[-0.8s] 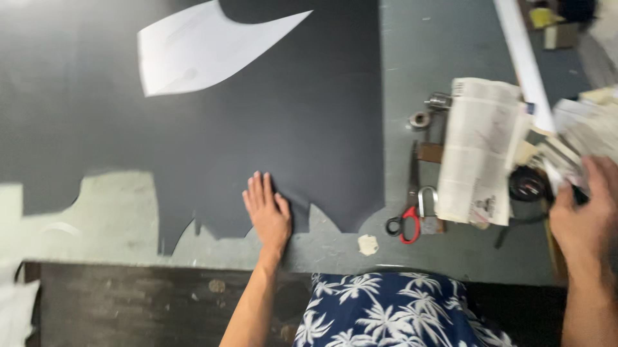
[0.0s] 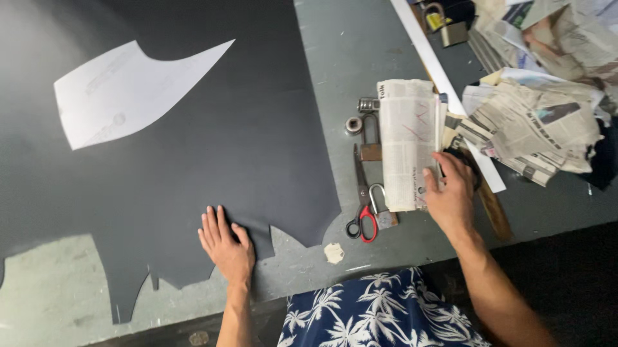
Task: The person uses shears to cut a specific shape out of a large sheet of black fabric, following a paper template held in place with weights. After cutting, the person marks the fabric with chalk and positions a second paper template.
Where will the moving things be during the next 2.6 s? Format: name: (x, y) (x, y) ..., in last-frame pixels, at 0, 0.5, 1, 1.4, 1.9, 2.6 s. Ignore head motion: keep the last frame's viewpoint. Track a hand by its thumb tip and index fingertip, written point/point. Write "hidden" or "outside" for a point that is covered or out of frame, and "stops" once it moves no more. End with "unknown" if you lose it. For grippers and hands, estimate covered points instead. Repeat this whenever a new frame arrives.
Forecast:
large black fabric sheet: (169, 159) (169, 159) (169, 159) (169, 159) (169, 159) (104, 207)
left hand: (234, 225)/(220, 208) (235, 223)/(219, 206) (236, 228)/(221, 211) (235, 232)/(217, 216) (231, 231)/(214, 216) (141, 277)/(125, 293)
right hand: (426, 173)/(434, 155) (415, 165)/(418, 148) (339, 126)/(345, 103) (342, 126)/(352, 125) (346, 138)/(349, 137) (290, 183)/(286, 161)

